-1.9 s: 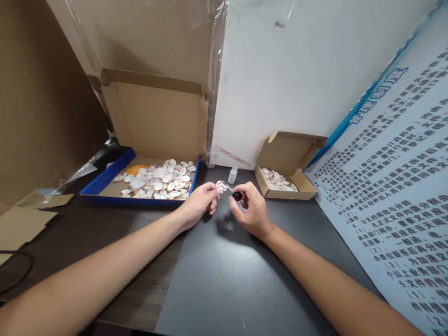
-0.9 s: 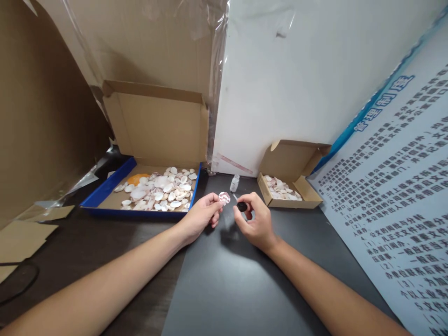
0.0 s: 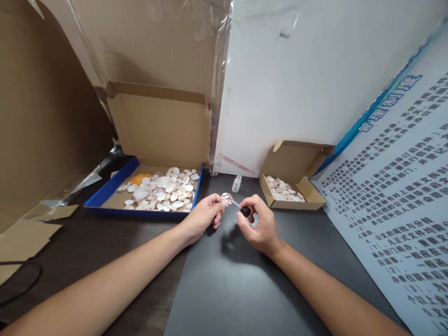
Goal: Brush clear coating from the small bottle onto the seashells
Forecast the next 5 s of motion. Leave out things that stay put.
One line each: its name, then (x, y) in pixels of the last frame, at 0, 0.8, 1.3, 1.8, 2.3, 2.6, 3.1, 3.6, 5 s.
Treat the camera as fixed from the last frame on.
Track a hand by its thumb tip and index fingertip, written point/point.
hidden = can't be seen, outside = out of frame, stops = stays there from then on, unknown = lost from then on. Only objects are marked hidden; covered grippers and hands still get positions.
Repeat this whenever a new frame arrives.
black bottle cap with brush: (244, 211) (244, 209) (244, 209) (244, 207) (240, 215) (239, 215) (241, 211) (236, 219) (240, 212)
right hand: (238, 214)/(239, 210) (239, 214)/(235, 208) (239, 211)/(238, 210) (243, 209)/(242, 211) (235, 217)/(235, 219) (234, 216)/(234, 218) (234, 216)/(234, 218) (231, 220)/(231, 222) (232, 215)/(232, 218)

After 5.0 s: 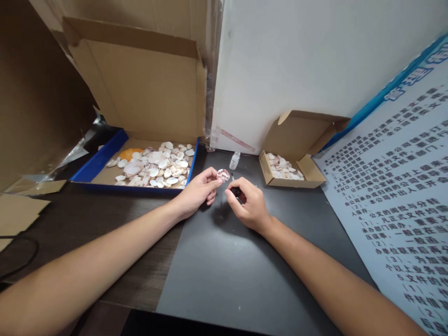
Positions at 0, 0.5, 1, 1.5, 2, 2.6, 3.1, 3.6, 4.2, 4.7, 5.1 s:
black bottle cap with brush: (235, 190) (235, 191) (235, 195) (234, 191) (229, 194) (231, 193) (231, 195) (229, 196) (233, 193) (233, 199) (235, 195)
right hand: (227, 193)/(227, 196) (227, 192)/(227, 194) (226, 194)/(227, 197) (223, 195)/(223, 196) (222, 198)/(221, 198) (222, 197)/(221, 198) (223, 196)/(223, 199) (222, 199)/(221, 201) (224, 196)/(223, 199) (224, 199)/(222, 205) (226, 197)/(222, 201)

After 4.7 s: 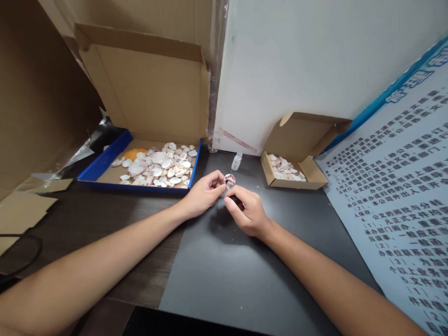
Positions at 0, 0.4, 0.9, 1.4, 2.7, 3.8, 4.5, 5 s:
black bottle cap with brush: (235, 199) (237, 194) (239, 196) (243, 197) (244, 193) (244, 196) (245, 197) (250, 189)
right hand: (227, 199)/(225, 204) (228, 196)/(225, 200) (233, 194)/(231, 202) (236, 192)/(236, 202) (239, 191)/(242, 204) (237, 191)/(240, 203) (236, 191)/(239, 202) (240, 188)/(242, 200)

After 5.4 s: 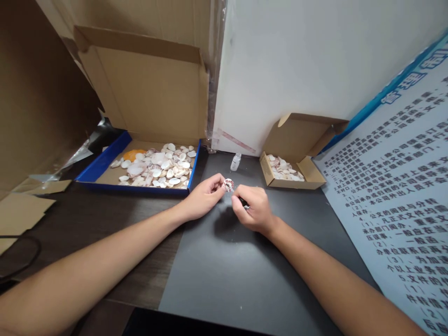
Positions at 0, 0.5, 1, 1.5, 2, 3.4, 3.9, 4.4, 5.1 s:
black bottle cap with brush: (242, 201) (245, 197) (249, 194) (251, 189) (247, 190) (247, 195) (246, 198) (248, 195) (245, 199)

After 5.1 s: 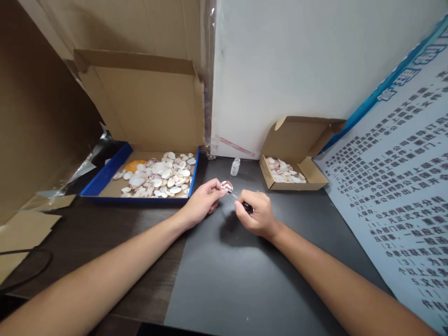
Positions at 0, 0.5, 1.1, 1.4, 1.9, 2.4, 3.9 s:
black bottle cap with brush: (246, 205) (247, 201) (250, 198) (247, 201) (246, 205) (246, 202) (247, 191)
right hand: (237, 201)/(243, 213) (238, 198)/(243, 209) (239, 196)/(244, 208) (237, 197)/(243, 210) (236, 202)/(241, 213) (238, 198)/(240, 206) (240, 197)/(239, 200)

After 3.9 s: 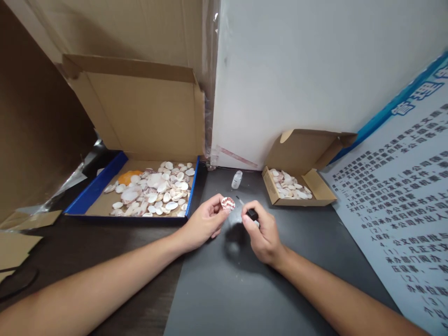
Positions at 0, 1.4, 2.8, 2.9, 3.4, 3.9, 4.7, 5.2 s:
black bottle cap with brush: (251, 214) (256, 210) (247, 225) (248, 224) (249, 223) (250, 222) (253, 216) (250, 224)
right hand: (243, 221)/(242, 224) (246, 210)/(248, 223) (238, 222)/(243, 237) (238, 222)/(245, 238) (237, 225)/(244, 233) (240, 223)/(246, 232) (242, 217)/(246, 225) (240, 224)/(246, 233)

